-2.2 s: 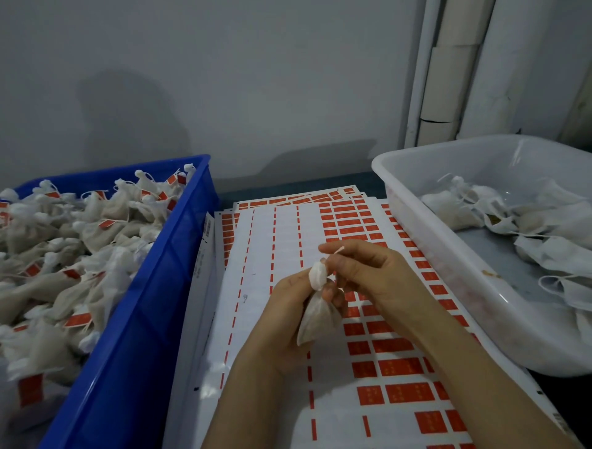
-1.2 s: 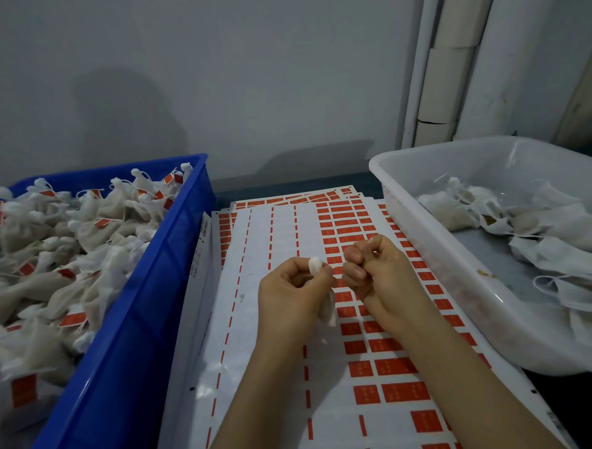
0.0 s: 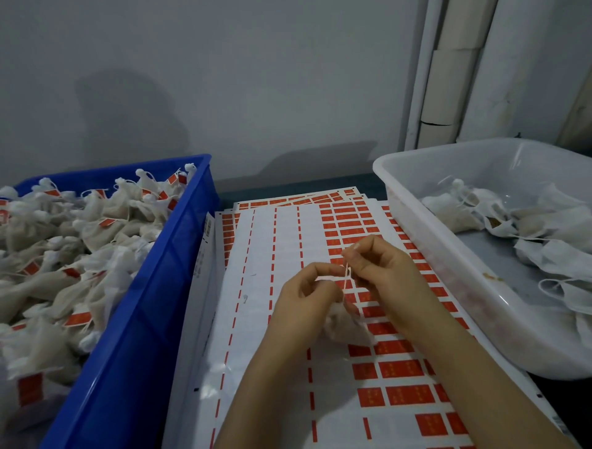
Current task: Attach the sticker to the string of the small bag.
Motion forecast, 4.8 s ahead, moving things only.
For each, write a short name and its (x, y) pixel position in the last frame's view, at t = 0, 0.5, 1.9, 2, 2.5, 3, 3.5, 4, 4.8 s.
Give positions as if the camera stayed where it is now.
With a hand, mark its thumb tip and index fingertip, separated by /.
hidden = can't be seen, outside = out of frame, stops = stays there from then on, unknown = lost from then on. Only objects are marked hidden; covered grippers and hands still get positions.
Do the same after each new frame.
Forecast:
small white drawstring bag: (345, 324) (351, 336) (349, 336) (348, 335) (344, 329) (344, 329) (341, 327) (343, 327) (338, 322)
red sticker label: (384, 396) (384, 396) (384, 396) (384, 396) (368, 398) (368, 401) (406, 392) (350, 226) (338, 260)
left hand: (336, 274)/(345, 269) (341, 263)/(355, 271) (336, 263)/(336, 262) (334, 261)/(334, 259) (334, 260)/(334, 258) (332, 258)/(332, 257) (327, 254)/(326, 252) (326, 252)/(331, 253) (324, 258)/(330, 249)
right hand: (342, 249)/(340, 255) (340, 251)/(336, 255) (350, 395)/(352, 346) (342, 400)/(354, 345) (338, 445)/(342, 403) (357, 448)/(363, 415) (399, 384)/(407, 388) (368, 241)/(358, 236) (339, 254)/(337, 224)

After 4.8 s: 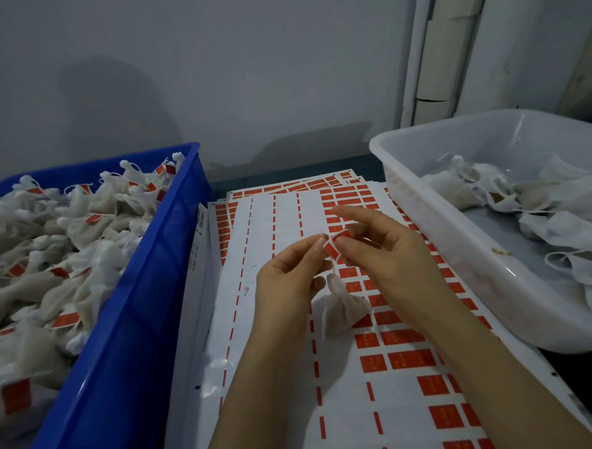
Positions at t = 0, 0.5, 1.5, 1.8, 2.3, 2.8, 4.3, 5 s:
small white drawstring bag: (341, 308) (341, 309) (344, 304) (348, 303) (338, 298) hidden (336, 303) (329, 297)
left hand: (324, 242)/(329, 234) (324, 242)/(331, 234) (331, 243)/(327, 225) (338, 245)/(327, 215) (335, 246)/(321, 249) (325, 248)/(323, 240) (337, 249)/(333, 232) (316, 237)/(321, 230)
right hand: (339, 237)/(335, 206) (330, 239)/(334, 219) (339, 230)/(341, 224) (332, 237)/(339, 241) (341, 227)/(343, 233) (340, 228)/(344, 235) (342, 225)/(344, 228) (331, 237)/(337, 235)

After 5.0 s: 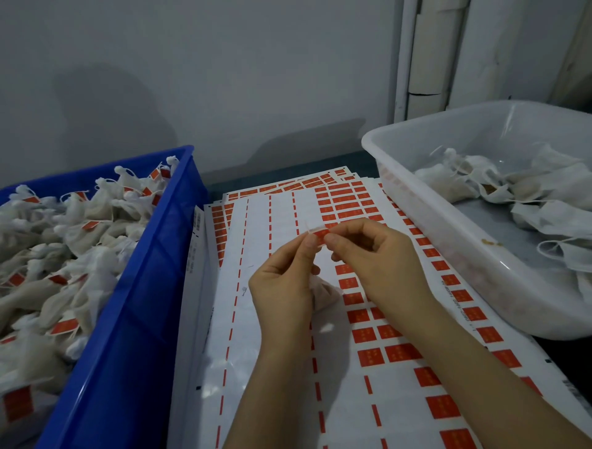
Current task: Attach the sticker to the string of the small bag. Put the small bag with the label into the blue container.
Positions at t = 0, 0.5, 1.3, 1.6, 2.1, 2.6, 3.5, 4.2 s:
small white drawstring bag: (324, 293) (325, 294) (326, 295) (325, 295) (327, 294) (305, 296) (26, 338) hidden
red sticker label: (321, 235) (323, 235) (325, 235) (322, 237) (315, 253) (295, 240) hidden hidden
left hand: (309, 235)/(314, 228) (310, 233)/(316, 231) (313, 233)/(318, 229) (306, 229)/(310, 230) (306, 249)/(310, 250) (279, 236)/(289, 237) unknown
right hand: (324, 234)/(330, 232) (327, 230)/(335, 224) (332, 228)/(332, 230) (344, 217)/(334, 229) (319, 243)/(322, 247) (291, 273)/(290, 263) (34, 332)/(33, 301) (249, 259)/(228, 260)

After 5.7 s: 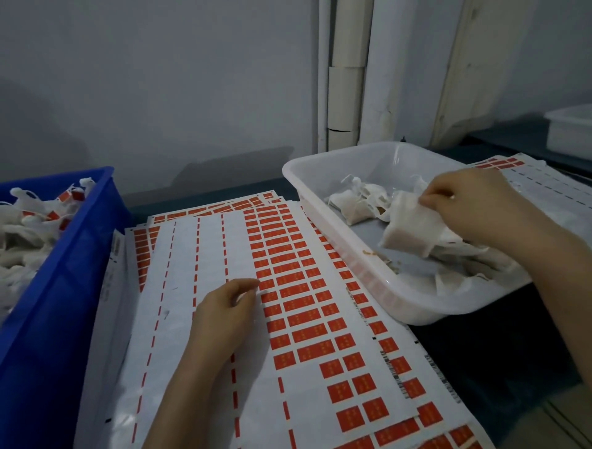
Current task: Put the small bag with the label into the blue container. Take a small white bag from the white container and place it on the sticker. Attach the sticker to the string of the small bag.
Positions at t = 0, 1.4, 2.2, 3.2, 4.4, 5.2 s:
small white drawstring bag: (412, 225) (228, 272) (232, 286) (228, 279) (231, 279) (211, 277)
left hand: (253, 284)/(258, 278) (233, 254)/(232, 255) (247, 258)/(244, 262) (246, 263)/(244, 258) (252, 269)/(230, 261) (231, 272)/(233, 280)
right hand: (420, 191)/(414, 201) (251, 245)/(244, 233) (251, 253)/(251, 253) (281, 227)/(279, 234) (247, 263)/(246, 259) (237, 281)/(238, 281)

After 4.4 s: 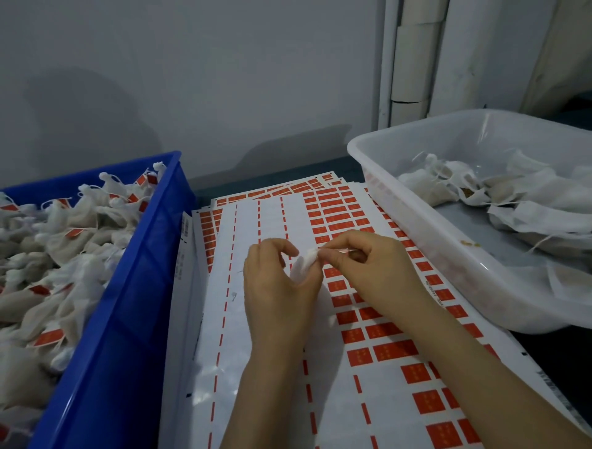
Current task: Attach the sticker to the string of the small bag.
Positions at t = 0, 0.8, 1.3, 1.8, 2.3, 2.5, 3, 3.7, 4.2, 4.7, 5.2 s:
small white drawstring bag: (304, 267) (282, 263) (311, 266) (304, 264) (298, 266) (298, 264) (316, 281) (320, 288) (320, 305) (320, 305) (321, 301)
left hand: (322, 255)/(299, 247) (298, 258)/(302, 266) (308, 268)/(306, 259) (291, 250)/(296, 274) (292, 246)/(295, 249) (293, 242)/(302, 239) (290, 242)/(304, 257) (299, 258)/(301, 259) (296, 245)/(309, 241) (307, 246)/(319, 245) (313, 247)/(323, 248)
right hand: (317, 249)/(318, 245) (307, 268)/(309, 268) (310, 287)/(306, 290) (308, 277)/(310, 273) (302, 273)/(302, 272) (299, 267)/(301, 269) (315, 242)/(317, 242) (320, 236)/(317, 241) (318, 241)/(307, 243) (312, 254)/(306, 267) (318, 255)/(319, 274)

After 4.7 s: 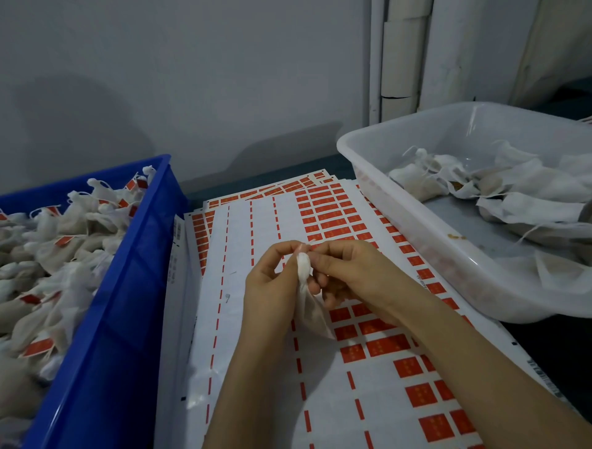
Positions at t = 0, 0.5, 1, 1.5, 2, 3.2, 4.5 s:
small white drawstring bag: (312, 304) (313, 299) (316, 289) (320, 293) (329, 305) (320, 302) (314, 299)
red sticker label: (364, 351) (364, 351) (364, 351) (364, 351) (364, 351) (364, 351) (348, 359)
left hand: (298, 245)/(309, 243) (303, 246)/(313, 246) (319, 249)/(314, 252) (297, 257)/(302, 258) (330, 259)/(336, 263) (297, 242)/(304, 246) (296, 243)/(303, 245)
right hand: (302, 253)/(296, 266) (308, 253)/(310, 273) (319, 252)/(319, 265) (329, 242)/(334, 258) (323, 233)/(318, 244) (337, 331)/(331, 309) (328, 365)/(323, 337)

